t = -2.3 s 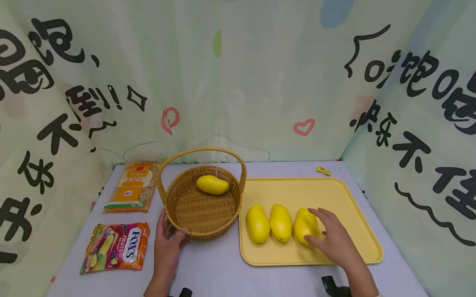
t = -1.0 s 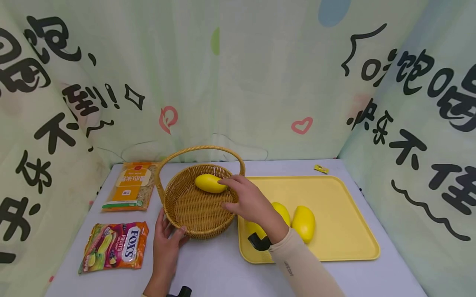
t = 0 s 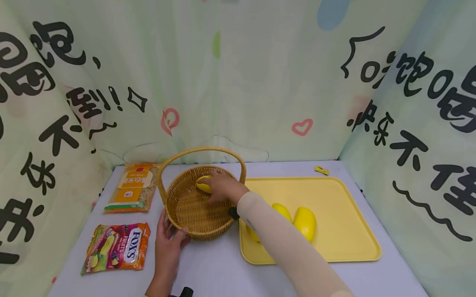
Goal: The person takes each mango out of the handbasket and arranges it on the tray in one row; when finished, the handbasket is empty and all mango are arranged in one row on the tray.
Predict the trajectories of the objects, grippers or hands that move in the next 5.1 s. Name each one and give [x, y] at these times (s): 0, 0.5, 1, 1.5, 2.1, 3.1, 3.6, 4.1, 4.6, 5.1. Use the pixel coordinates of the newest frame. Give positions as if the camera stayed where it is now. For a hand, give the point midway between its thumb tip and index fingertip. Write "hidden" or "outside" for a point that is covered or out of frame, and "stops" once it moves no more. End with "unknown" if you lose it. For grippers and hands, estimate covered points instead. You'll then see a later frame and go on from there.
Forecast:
yellow mango: [209, 185] [208, 185] [209, 189] [210, 192] [210, 195] [214, 204] [213, 201] [209, 195] [208, 198] [211, 201]
right hand: [211, 192] [210, 193] [211, 192] [212, 194] [213, 196] [214, 206] [213, 201] stops

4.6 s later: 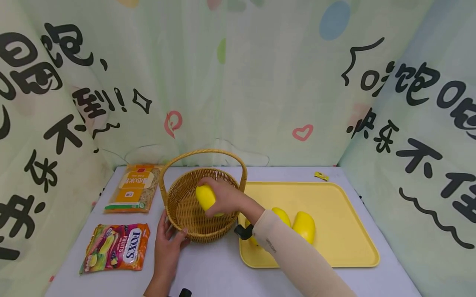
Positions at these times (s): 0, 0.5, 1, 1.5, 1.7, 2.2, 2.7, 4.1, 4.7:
yellow mango: [208, 200] [211, 203] [224, 214] [248, 225] [256, 227] [280, 238] [317, 254] [328, 227] [323, 226]
right hand: [210, 198] [213, 200] [226, 211] [248, 221] [255, 224] [278, 233] [315, 243] [327, 218] [321, 217]

